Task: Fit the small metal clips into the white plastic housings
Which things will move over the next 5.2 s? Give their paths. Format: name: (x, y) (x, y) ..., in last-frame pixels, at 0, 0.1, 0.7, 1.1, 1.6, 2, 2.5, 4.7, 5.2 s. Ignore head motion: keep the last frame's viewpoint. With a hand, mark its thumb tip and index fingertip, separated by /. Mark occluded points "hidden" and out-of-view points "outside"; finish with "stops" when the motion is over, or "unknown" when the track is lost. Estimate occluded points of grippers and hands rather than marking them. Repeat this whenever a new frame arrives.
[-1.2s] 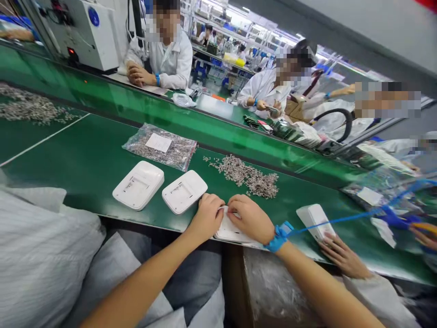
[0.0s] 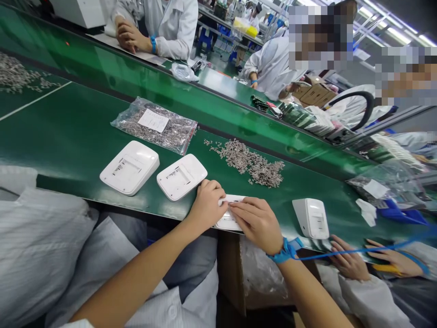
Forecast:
white plastic housing: (232, 212) (233, 212) (239, 210) (219, 214) (205, 208) (195, 200) (157, 169) (150, 165) (150, 165)
white plastic housing: (311, 218) (311, 218) (310, 210) (307, 211) (305, 211) (294, 217) (219, 204) (211, 185) (218, 205)
white plastic housing: (182, 177) (182, 177) (182, 177) (182, 177) (176, 182) (162, 181) (118, 155) (112, 154) (112, 154)
white plastic housing: (129, 168) (129, 168) (129, 168) (129, 168) (129, 168) (126, 167) (78, 141) (74, 139) (74, 139)
left hand: (224, 200)/(225, 203) (223, 200)/(224, 203) (222, 202)/(224, 204) (199, 211)/(201, 206) (187, 203)/(184, 189) (177, 198)/(170, 187) (147, 169)/(137, 163) (196, 182)/(197, 175) (203, 185)/(207, 178)
right hand: (235, 213)/(228, 209) (234, 214)/(227, 210) (301, 209)/(321, 213) (303, 212)/(321, 212) (302, 210)/(314, 214) (281, 210)/(290, 208) (209, 176)/(213, 174) unknown

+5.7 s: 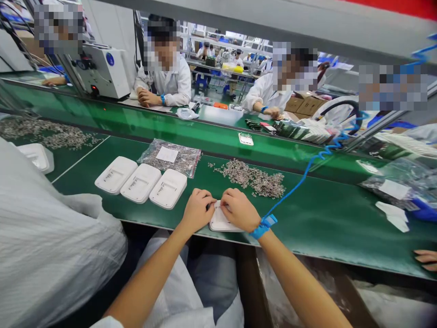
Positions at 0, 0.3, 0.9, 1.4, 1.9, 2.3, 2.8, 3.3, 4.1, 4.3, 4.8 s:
white plastic housing: (168, 189) (168, 189) (168, 189) (168, 189) (168, 189) (168, 189) (168, 189) (159, 182) (148, 175) stops
white plastic housing: (225, 218) (226, 217) (227, 216) (227, 217) (227, 217) (229, 216) (202, 217) (178, 200) (166, 189) stops
white plastic housing: (141, 182) (141, 182) (141, 182) (141, 182) (141, 182) (141, 182) (141, 182) (133, 176) (128, 167) stops
white plastic housing: (115, 175) (115, 175) (115, 175) (115, 175) (115, 175) (115, 175) (115, 175) (112, 167) (121, 156) stops
left hand: (213, 203)/(217, 204) (216, 205)/(216, 205) (218, 207)/(217, 206) (217, 206)/(216, 206) (218, 206)/(217, 208) (219, 206)/(216, 208) (184, 214)/(183, 206) (166, 199)/(157, 191) (229, 174)/(230, 171) (230, 174)/(230, 174) (230, 171)/(231, 176)
right hand: (223, 206)/(223, 208) (222, 208)/(224, 207) (228, 214)/(225, 215) (228, 213)/(225, 215) (227, 213)/(223, 215) (228, 214)/(225, 214) (221, 176)/(220, 172) (224, 179)/(222, 176) (233, 170)/(233, 167) stops

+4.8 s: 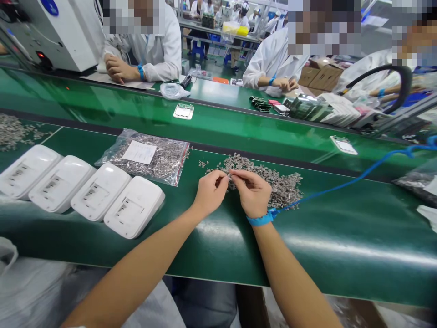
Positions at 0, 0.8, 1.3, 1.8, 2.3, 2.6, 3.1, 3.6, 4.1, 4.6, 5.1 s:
small metal clips: (229, 174) (229, 176) (230, 178) (230, 182) (226, 177) (222, 178) (226, 177) (227, 174) (230, 175) (232, 180) (232, 182)
left hand: (227, 177)/(228, 184) (228, 177)/(226, 185) (226, 180)/(233, 175) (227, 181)/(230, 184) (224, 174)/(227, 171) (223, 170)/(222, 168) (225, 172)/(225, 167) (227, 172)/(226, 169) (227, 175)/(227, 173) (231, 181)/(230, 178) (230, 182)/(232, 181)
right hand: (234, 176)/(233, 172) (233, 177)/(231, 176) (234, 176)/(236, 176) (234, 179)/(237, 175) (230, 182)/(228, 180) (226, 185)/(223, 187) (224, 181)/(229, 179) (228, 179)/(226, 178) (237, 177)/(234, 177) (235, 178)/(232, 179) (234, 182)/(232, 185)

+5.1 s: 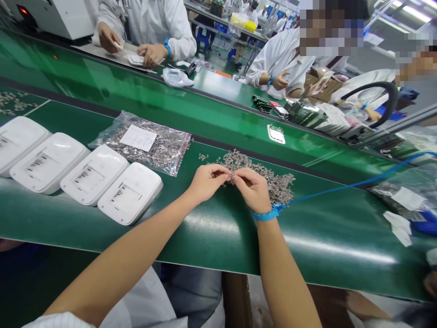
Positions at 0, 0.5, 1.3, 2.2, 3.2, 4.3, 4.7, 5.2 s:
small metal clips: (231, 177) (222, 187) (207, 183) (219, 197) (225, 186) (230, 179) (228, 180) (226, 186)
left hand: (230, 176)/(232, 175) (208, 186)/(211, 190) (200, 175)/(201, 180) (217, 198)/(217, 200) (222, 182)/(223, 186) (224, 177)/(228, 182) (226, 177)/(227, 182) (221, 171)/(224, 176)
right hand: (234, 176)/(231, 180) (229, 187)/(226, 191) (218, 199)/(207, 186) (220, 200)/(223, 202) (229, 186)/(230, 186) (235, 182)/(232, 183) (231, 182)/(230, 184) (230, 186)/(230, 182)

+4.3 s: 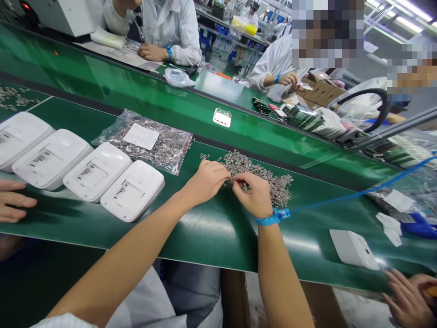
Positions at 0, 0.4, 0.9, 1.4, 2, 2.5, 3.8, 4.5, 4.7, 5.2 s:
left hand: (226, 177)/(229, 181) (228, 177)/(228, 182) (223, 171)/(226, 175) (231, 177)/(231, 178) (229, 173)/(234, 176) (226, 172)/(231, 171) (222, 175)/(226, 179) (216, 175)/(221, 179) (217, 176)/(221, 181) (220, 175)/(221, 177)

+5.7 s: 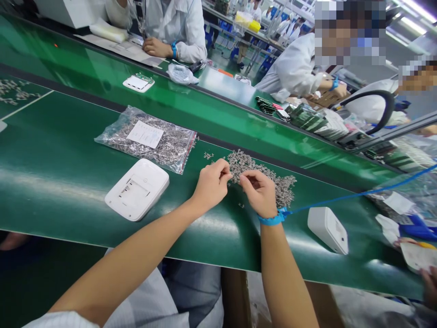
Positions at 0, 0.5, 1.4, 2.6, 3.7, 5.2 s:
small metal clips: (236, 178) (234, 177) (234, 177) (245, 178) (250, 183) (241, 179)
left hand: (227, 175)/(228, 176) (228, 173)/(228, 174) (229, 173)/(229, 173) (246, 174)/(231, 168) (250, 176)/(238, 178) (239, 175)/(237, 176)
right hand: (240, 177)/(239, 179) (235, 180)/(237, 173) (235, 178)/(231, 175) (252, 182)/(251, 179) (249, 193)/(255, 188) (245, 184)/(243, 185)

